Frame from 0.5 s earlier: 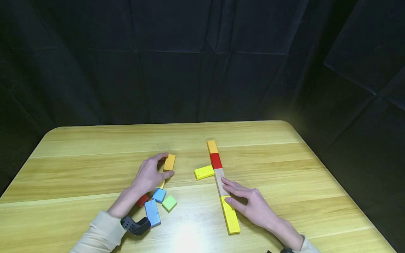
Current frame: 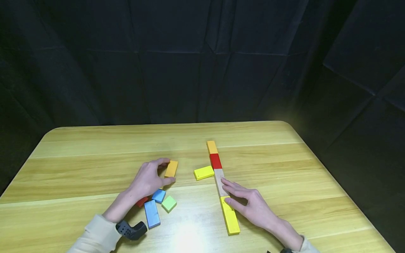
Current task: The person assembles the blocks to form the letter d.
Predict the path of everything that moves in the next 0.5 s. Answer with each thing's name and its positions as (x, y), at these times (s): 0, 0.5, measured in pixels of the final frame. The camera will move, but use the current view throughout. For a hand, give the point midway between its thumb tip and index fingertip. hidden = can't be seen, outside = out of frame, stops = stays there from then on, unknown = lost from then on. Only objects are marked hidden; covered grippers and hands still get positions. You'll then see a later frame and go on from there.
left hand: (182, 167) (187, 173)

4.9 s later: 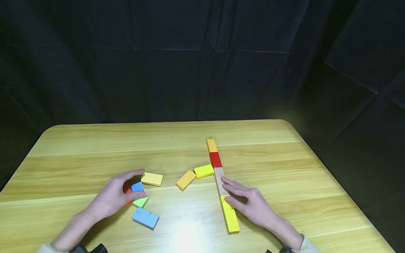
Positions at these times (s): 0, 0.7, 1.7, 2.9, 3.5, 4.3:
pale yellow rectangular block: (152, 179) (152, 179) (159, 187) (167, 197) (174, 200) (177, 200)
left hand: (157, 180) (155, 177) (165, 183) (175, 197) (180, 199) (183, 201)

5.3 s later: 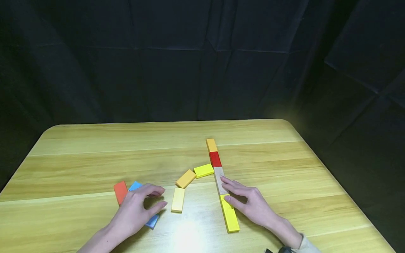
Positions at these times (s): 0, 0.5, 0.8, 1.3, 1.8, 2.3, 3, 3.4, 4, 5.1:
coral red rectangular block: (121, 192) (121, 192) (121, 192) (122, 192) (122, 192) (120, 189) (153, 201) (171, 211) (181, 222) (184, 231)
left hand: (174, 195) (137, 187) (134, 187) (134, 188) (134, 189) (132, 186) (164, 201) (182, 211) (191, 222) (193, 232)

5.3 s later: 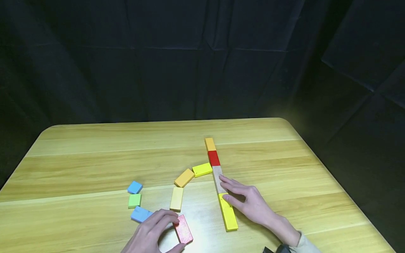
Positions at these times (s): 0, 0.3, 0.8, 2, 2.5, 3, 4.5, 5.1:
long blue rectangular block: (142, 215) (142, 215) (142, 215) (142, 215) (142, 215) (142, 218) (156, 224) (180, 229)
left hand: (192, 229) (192, 224) (192, 224) (193, 224) (178, 218) (158, 214) (170, 219) (192, 224)

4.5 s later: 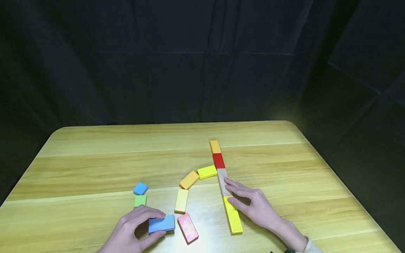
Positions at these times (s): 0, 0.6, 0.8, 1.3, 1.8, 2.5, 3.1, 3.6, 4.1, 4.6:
long blue rectangular block: (161, 224) (185, 230) (192, 232) (209, 239) (211, 243) stops
left hand: (175, 221) (196, 226) (204, 228) (219, 234) (220, 238) (219, 239) (218, 236) (165, 190) (154, 183) (153, 183)

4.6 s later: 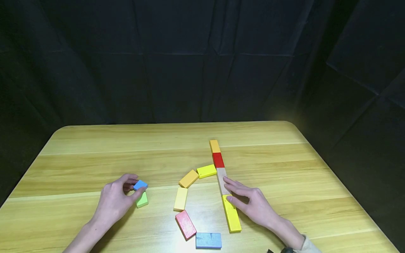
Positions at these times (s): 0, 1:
small blue square block: (140, 186) (169, 196)
left hand: (153, 181) (178, 194)

